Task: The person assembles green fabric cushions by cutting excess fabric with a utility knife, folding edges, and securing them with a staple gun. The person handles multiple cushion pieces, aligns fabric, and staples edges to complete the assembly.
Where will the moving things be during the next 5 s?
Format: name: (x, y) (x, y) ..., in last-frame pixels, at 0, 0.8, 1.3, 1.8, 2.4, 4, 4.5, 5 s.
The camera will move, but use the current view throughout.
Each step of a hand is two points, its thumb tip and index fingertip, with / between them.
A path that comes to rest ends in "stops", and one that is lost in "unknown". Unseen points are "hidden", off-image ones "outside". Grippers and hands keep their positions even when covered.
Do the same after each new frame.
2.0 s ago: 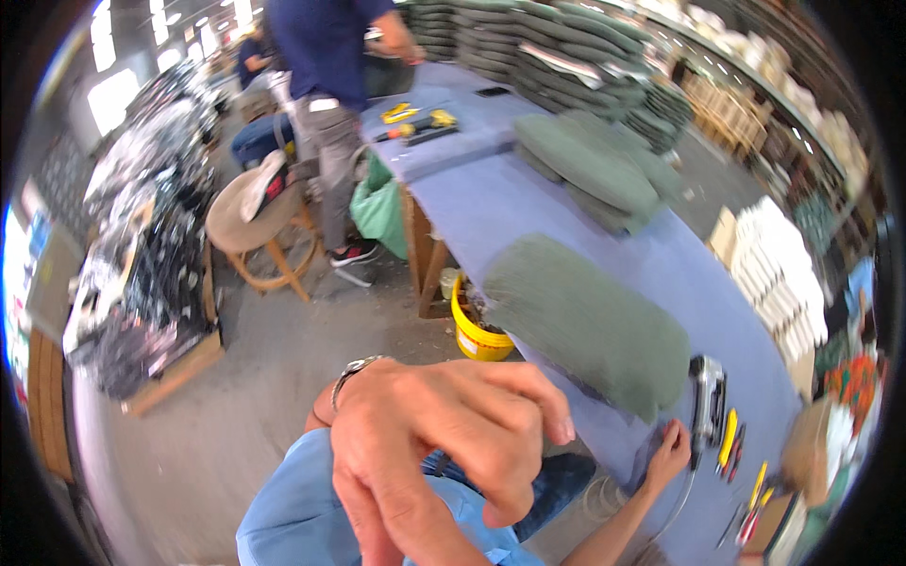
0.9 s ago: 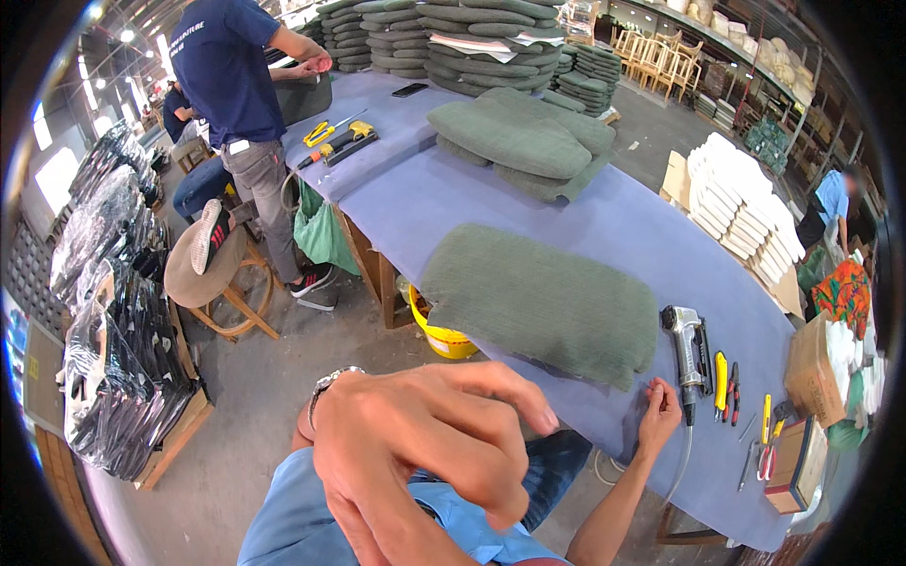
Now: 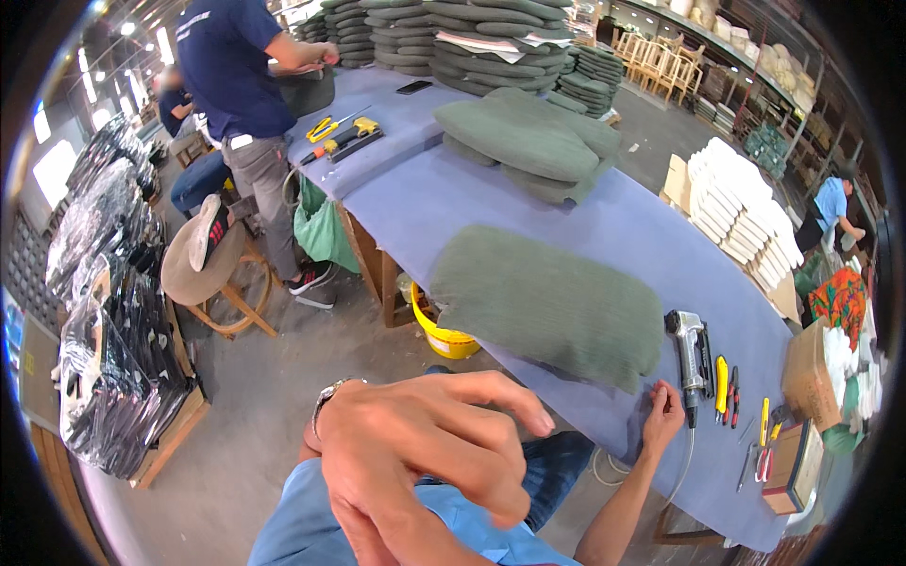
green fabric cushion: (546, 304) (546, 304) (546, 304) (545, 297) (580, 61) (512, 115) stops
left hand: outside outside (484, 344)/(509, 264) (473, 242)/(453, 242) (438, 154)/(467, 173) (428, 142)/(426, 131) (430, 160)/(429, 151) (441, 147)/(441, 135)
right hand: (663, 389)/(660, 383) (664, 383)/(661, 377) (666, 378)/(661, 372) (657, 345)/(660, 341) (835, 124)/(819, 126) (587, 106)/(595, 109) (586, 12)/outside unknown

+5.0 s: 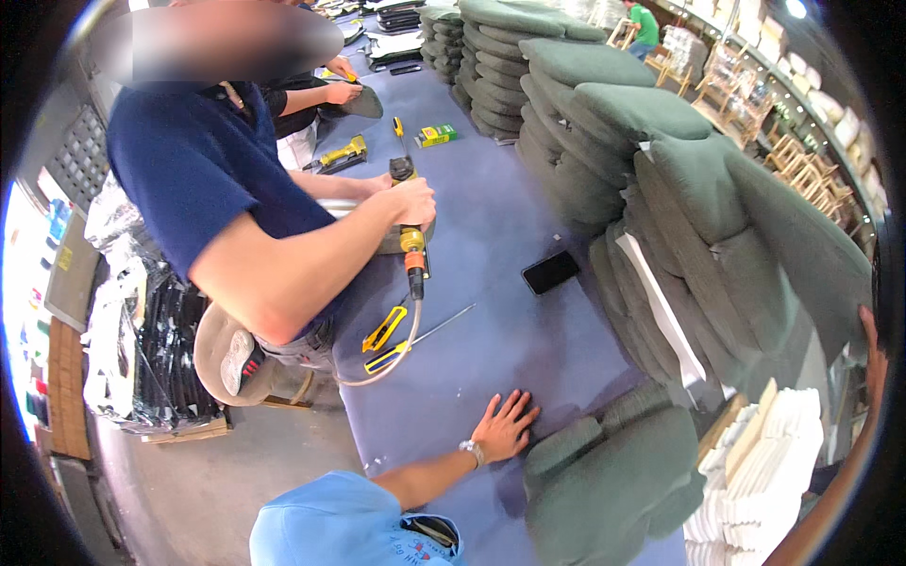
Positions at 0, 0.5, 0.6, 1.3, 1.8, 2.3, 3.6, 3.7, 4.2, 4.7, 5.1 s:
green fabric cushion: (783, 413) hidden hidden outside outside hidden outside outside outside outside outside
left hand: (526, 435)/(538, 408) (490, 531)/(512, 514) outside unknown

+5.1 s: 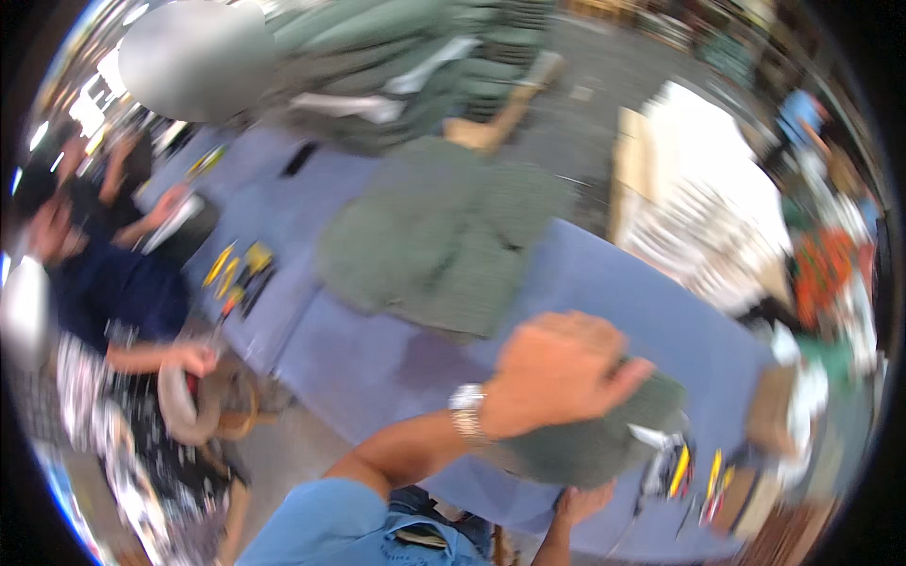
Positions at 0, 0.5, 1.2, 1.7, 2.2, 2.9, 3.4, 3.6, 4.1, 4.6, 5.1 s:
green fabric cushion: (587, 432) (557, 490) (589, 472) (491, 533) (525, 528) (592, 443) (566, 499) (607, 457) (635, 459) (606, 449) (582, 468)
left hand: (635, 369)/(601, 359) (560, 411)/(550, 406) (589, 456)/(596, 398) (481, 506)/(521, 440) (560, 505)/(594, 446) (479, 469)/(499, 463) (554, 491)/(512, 439) (627, 490)/(587, 425) (668, 444)/(653, 402) (570, 477)/(569, 432) (581, 447)/(577, 429)
right hand: (577, 481)/(604, 471) (613, 455)/(634, 444) (635, 450)/(607, 411) (576, 523)/(578, 443) (567, 506)/(612, 447) (702, 433)/(716, 407) (624, 420)/(620, 392) (694, 326)/(671, 297) (683, 362)/(649, 358) (704, 344)/(666, 340) (670, 326)/(633, 319)

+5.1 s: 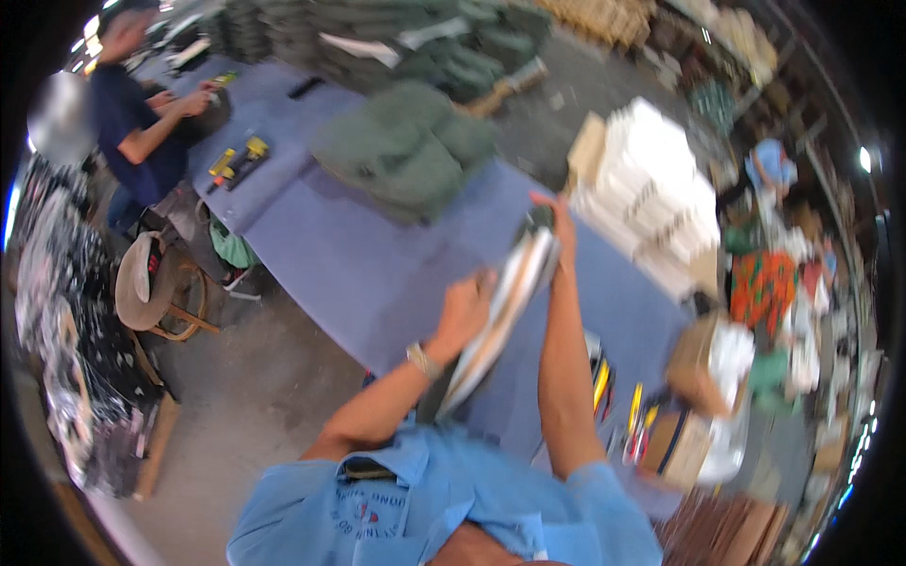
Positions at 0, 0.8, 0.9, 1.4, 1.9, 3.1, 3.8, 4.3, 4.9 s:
green fabric cushion: (495, 318) (469, 299) (470, 296) (466, 271) (478, 265) (499, 299) (504, 295) (501, 272) (503, 264)
silver pneumatic staple gun: (580, 361) (580, 361) (580, 361) (580, 361) (580, 361) (584, 353) (607, 320) (555, 242) (551, 235)
left hand: (491, 277)/(489, 274) (451, 247)/(452, 265) (454, 248)/(452, 260) (466, 212)/(466, 211) (467, 210)/(482, 216) (522, 228)/(528, 216) (520, 238)/(520, 218) stops
right hand: (563, 199)/(534, 198) (489, 217)/(492, 200) (485, 213)/(486, 203) (472, 215)/(474, 216) (494, 228)/(496, 231) (558, 335)/(570, 332) (599, 324)/(605, 324) (551, 253)/(542, 223) (552, 244)/(537, 219)

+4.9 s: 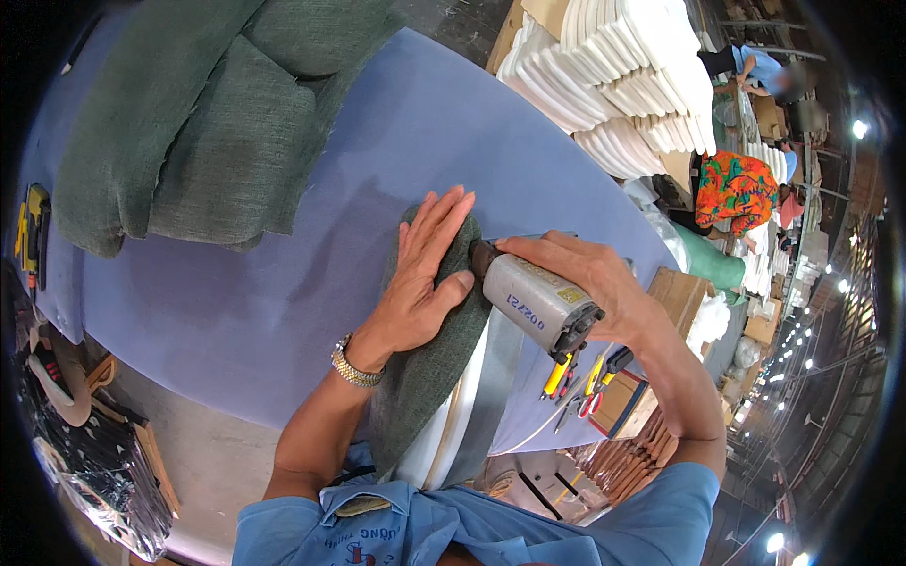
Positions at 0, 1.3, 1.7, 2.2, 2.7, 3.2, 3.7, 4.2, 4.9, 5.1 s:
green fabric cushion: (442, 361) (444, 369) (473, 522) (467, 540) (305, 539) (278, 415) (310, 449) (261, 532) (154, 514) (151, 513)
silver pneumatic staple gun: (538, 300) (537, 306) (516, 295) (476, 378) stops
left hand: (462, 275)/(470, 202) (477, 175)/(470, 218) (668, 496)/(550, 471) outside outside/(242, 561) (213, 506)/(186, 470) (241, 444)/(210, 386) (218, 520)/(156, 440) (150, 528)/(101, 466) (122, 527)/(88, 466)
right hand: (539, 324)/(508, 242) (546, 326)/(538, 265) (498, 312)/(524, 282) (570, 432)/(484, 384) (364, 466)/(328, 438) (429, 333)/(396, 325) (549, 497)/(489, 415) outside/(347, 514) unknown

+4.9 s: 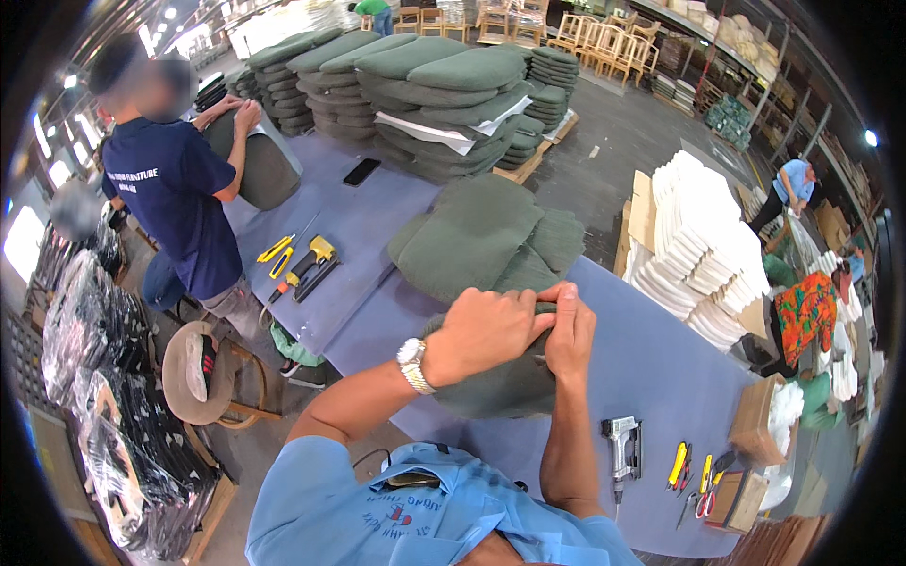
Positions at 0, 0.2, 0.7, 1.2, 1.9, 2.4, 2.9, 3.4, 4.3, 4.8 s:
green fabric cushion: (498, 365) (486, 372) (461, 385) (559, 409) (566, 431) (601, 416) (606, 398) (593, 397) (590, 399) (591, 408)
left hand: (547, 325)/(517, 315) (532, 320)/(513, 309) (427, 302)/(446, 277) (552, 383)/(551, 354) (602, 363)/(589, 345) (617, 361)/(625, 345) (628, 362)/(628, 365) (602, 361)/(605, 361) (612, 348)/(615, 335) (615, 350)/(619, 330)
right hand: (575, 287)/(543, 296) (550, 312)/(537, 305) (480, 386)/(481, 382) (617, 383)/(592, 374) (615, 365)/(600, 377) (630, 354)/(629, 365) (630, 370)/(624, 381) (611, 348)/(602, 338) (616, 462)/(635, 446) (602, 468)/(621, 453)

